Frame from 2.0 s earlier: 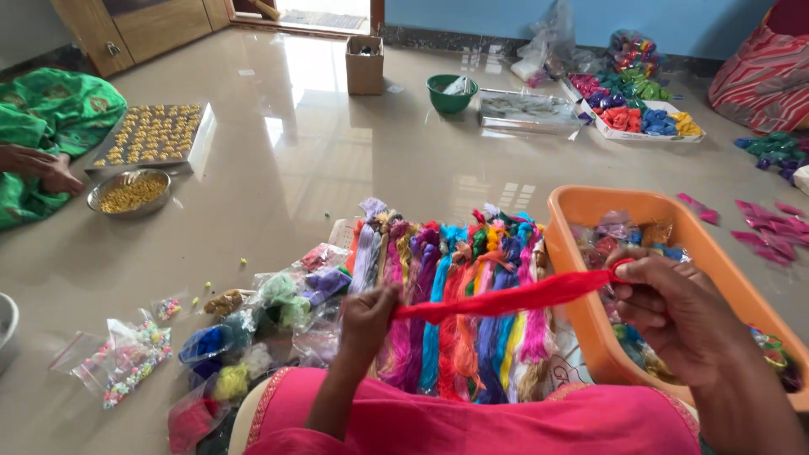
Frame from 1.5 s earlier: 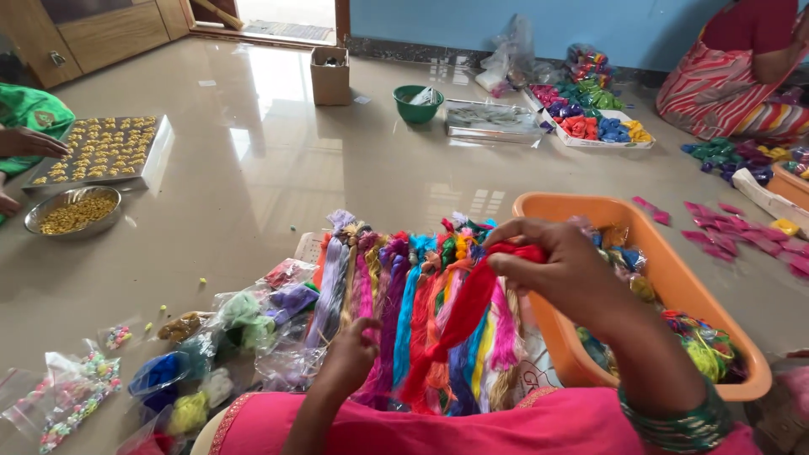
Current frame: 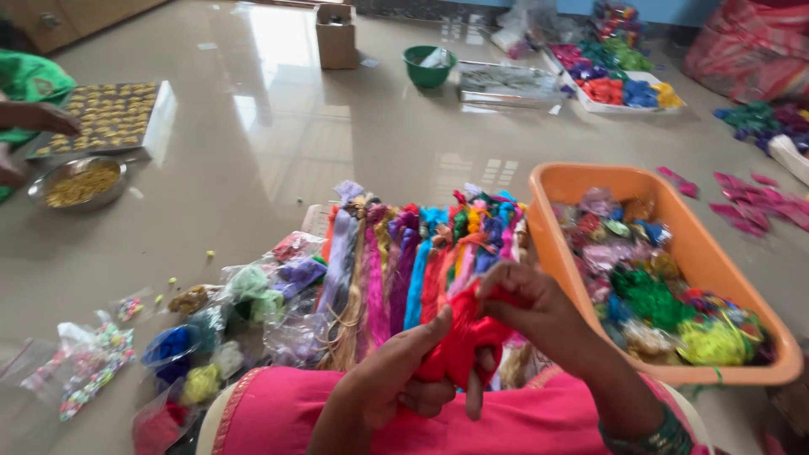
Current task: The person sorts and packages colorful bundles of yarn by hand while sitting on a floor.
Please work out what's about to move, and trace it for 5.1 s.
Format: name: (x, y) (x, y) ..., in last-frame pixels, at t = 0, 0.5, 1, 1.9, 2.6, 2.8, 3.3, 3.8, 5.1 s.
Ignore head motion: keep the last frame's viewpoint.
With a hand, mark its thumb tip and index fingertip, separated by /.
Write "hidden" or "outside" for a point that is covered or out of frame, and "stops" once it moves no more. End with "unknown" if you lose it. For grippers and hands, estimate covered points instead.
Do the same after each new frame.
red yarn skein: (463, 339) (428, 300) (437, 294) (442, 303) (445, 299) (444, 296) (455, 291) (459, 294) (509, 270)
small clear plastic bag: (297, 339) (297, 339) (297, 339) (297, 339) (297, 339) (297, 339) (297, 339) (297, 339) (320, 325)
left hand: (443, 304)/(483, 362) (410, 270)/(440, 314) (455, 304)/(457, 297) (435, 302)/(439, 299) (433, 306)/(442, 304) (435, 307)/(440, 305) (408, 288)/(413, 292) (419, 314)/(421, 325) (296, 306)/(288, 293)
right hand: (484, 306)/(483, 300) (458, 286)/(439, 301) (448, 305)/(439, 292) (458, 299)/(449, 293) (481, 278)/(461, 275) (451, 301)/(446, 285) (488, 270)/(481, 266) (494, 271)/(481, 274) (507, 260)/(502, 256)

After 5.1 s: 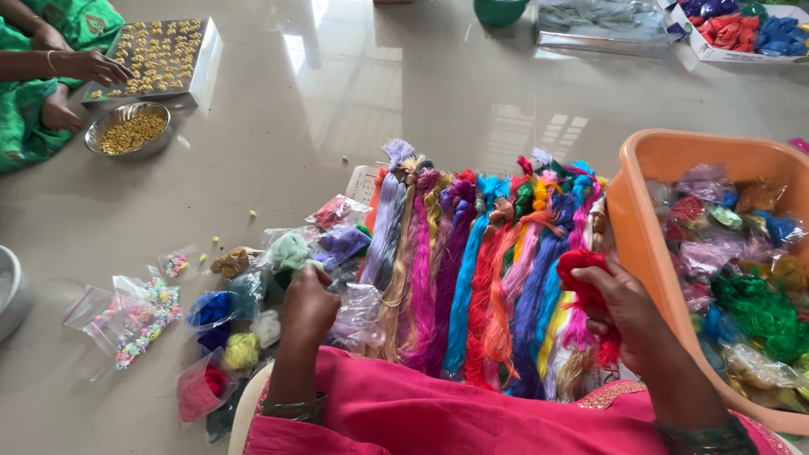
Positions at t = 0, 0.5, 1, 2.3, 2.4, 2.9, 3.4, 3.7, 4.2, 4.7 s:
red yarn skein: (584, 281) (498, 332) (485, 333) (502, 315) (506, 314) (496, 314) (487, 315) (490, 326) (455, 321) (241, 297)
small clear plastic bag: (354, 315) (466, 312) (460, 301) (495, 308) (498, 308) (445, 320) (486, 314) (486, 324) (455, 319) (242, 300)
left hand: (328, 295)/(321, 280) (448, 286)/(441, 275) (441, 291)/(447, 291) (479, 323)/(480, 282) (483, 321)/(487, 283) (472, 321)/(482, 286) (482, 321)/(488, 286) (465, 350)/(442, 270) (468, 342)/(463, 318) (258, 308)/(209, 300)
right hand: (582, 269)/(575, 261) (475, 347)/(465, 288) (472, 336)/(467, 305) (487, 327)/(479, 305) (492, 321)/(492, 298) (479, 364)/(469, 310) (481, 355)/(478, 342) (491, 323)/(491, 316) (470, 322)/(470, 312) (511, 298)/(507, 282)

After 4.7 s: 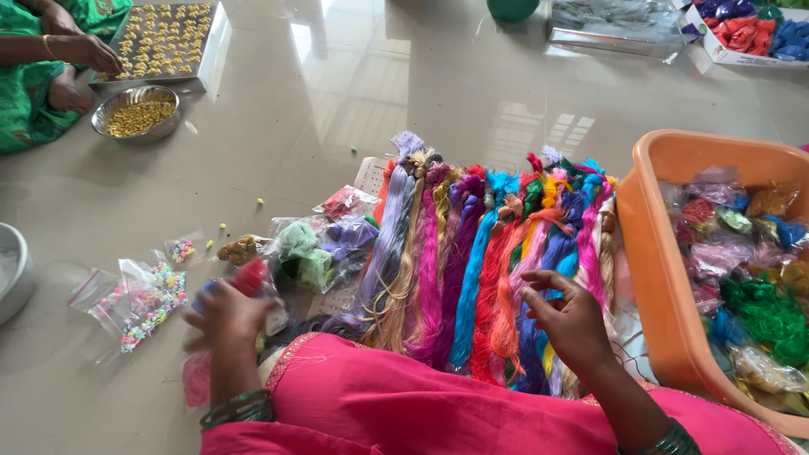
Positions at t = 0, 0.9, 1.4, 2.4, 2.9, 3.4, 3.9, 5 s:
red yarn skein: (249, 279) (246, 302) stops
small clear plastic bag: (250, 282) (248, 302) stops
orange yarn skein: (507, 291) (507, 291) (507, 276) (487, 280) (590, 296) (586, 369) (561, 446) outside
left hand: (267, 291)/(217, 280) (482, 318)/(472, 298) (483, 304)/(470, 281) (501, 275)/(485, 223) (470, 315)/(471, 294) (553, 383)/(539, 400) (392, 388)/(401, 420) (356, 365)/(387, 364)
right hand: (526, 292)/(522, 275) (673, 237)/(666, 231) (555, 229)/(547, 213) (495, 272)/(485, 270) (778, 270)/(765, 247) (687, 373)/(658, 337) outside outside

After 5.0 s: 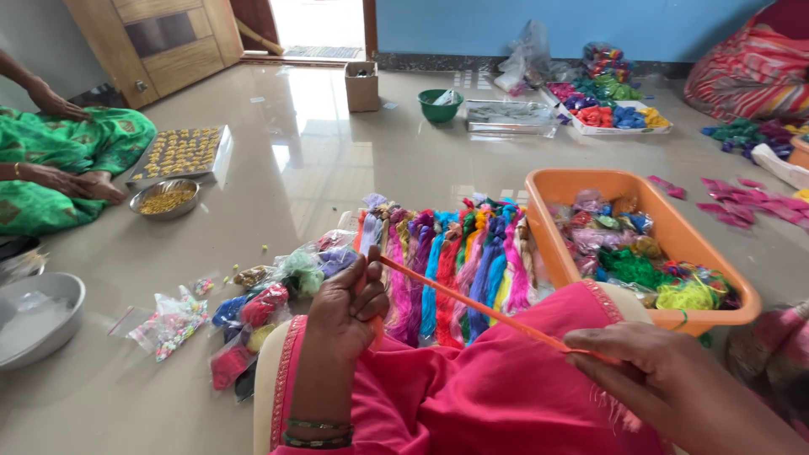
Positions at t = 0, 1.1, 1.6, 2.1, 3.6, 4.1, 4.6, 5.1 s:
orange yarn skein: (478, 307) (427, 265) (417, 272) (404, 276) (428, 270) (428, 268) (430, 256) (462, 244)
left hand: (358, 257)/(374, 252) (418, 247)/(419, 268) (416, 251)/(437, 260) (414, 272)/(417, 284) (414, 271)/(417, 280) (412, 279)/(416, 286) (397, 268)/(402, 260) (407, 282)/(417, 298)
right hand: (590, 375)/(572, 343) (444, 270)/(432, 256) (438, 265)/(437, 260) (438, 274)/(429, 278) (451, 253)/(439, 258) (454, 250)/(449, 261) (468, 241)/(463, 246) (510, 202)/(507, 199)

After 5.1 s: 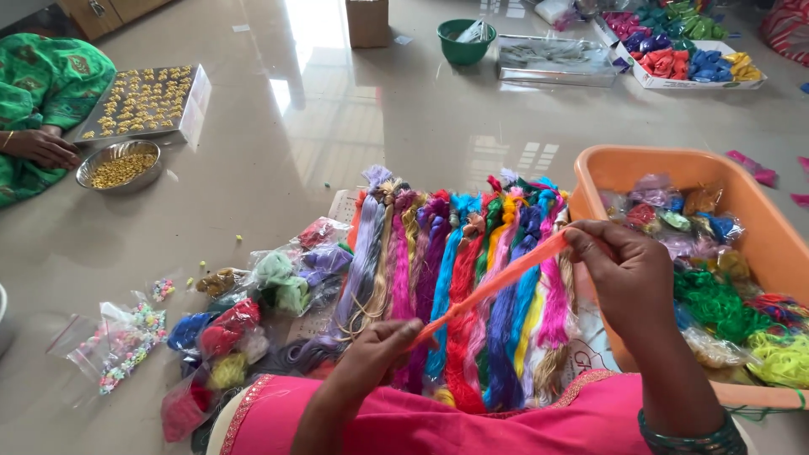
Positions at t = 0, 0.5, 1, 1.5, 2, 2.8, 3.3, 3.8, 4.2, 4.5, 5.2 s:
orange yarn skein: (493, 284) (433, 325) (438, 358) (456, 339) (452, 331) (441, 326) (433, 361) (447, 351) (447, 344) (438, 337) (453, 340)
left hand: (413, 327)/(426, 346) (372, 314)/(390, 320) (430, 330)/(456, 371) (445, 333)/(441, 309) (430, 322)/(443, 324) (395, 320)/(389, 334) (418, 319)/(441, 345) (437, 345)/(428, 336) (435, 344)/(432, 324) (421, 334)/(425, 311) (442, 333)/(432, 312)
right hand: (573, 236)/(567, 227) (482, 349)/(472, 342) (448, 328)/(431, 327) (467, 319)/(462, 321) (465, 320)/(454, 310) (483, 306)/(478, 299) (437, 377)/(423, 371) (455, 326)/(441, 324) (457, 324)/(448, 319) (441, 339)/(427, 321) (459, 324)/(447, 314)

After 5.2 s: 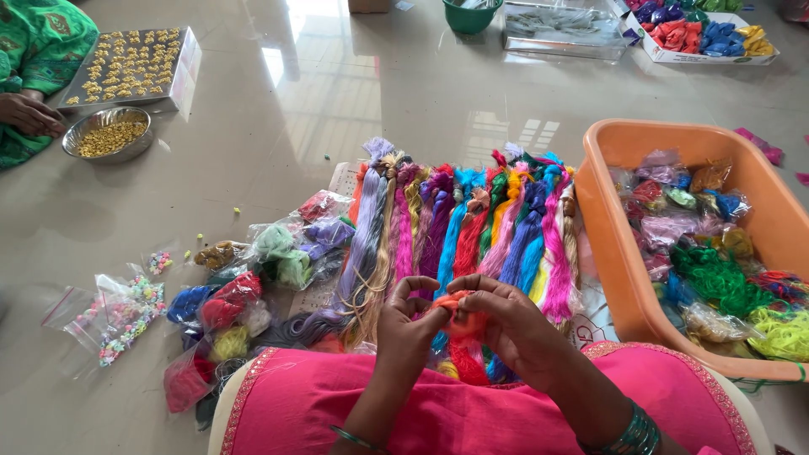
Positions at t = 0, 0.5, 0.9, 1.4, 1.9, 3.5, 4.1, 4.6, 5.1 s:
orange yarn skein: (459, 312) (452, 301) (458, 306) (446, 302) (449, 303) (510, 303) (477, 306) (452, 322) (466, 291)
small clear plastic bag: hidden hidden hidden hidden hidden hidden (388, 247) (405, 254) (418, 251)
left hand: (447, 305)/(437, 285) (433, 294)/(437, 291) (442, 308)/(444, 304) (435, 300)/(446, 301) (424, 292)/(430, 291) (84, 436)/(57, 416) (361, 256)/(343, 228) (375, 270)/(367, 236) (431, 272)/(419, 268)
right hand: (466, 296)/(454, 286) (450, 317)/(443, 302) (465, 294)/(454, 292) (461, 301)/(450, 287) (474, 291)/(470, 291) (501, 267)/(488, 281) (470, 254)/(440, 287) (447, 278)/(429, 305) (444, 282)/(451, 281)

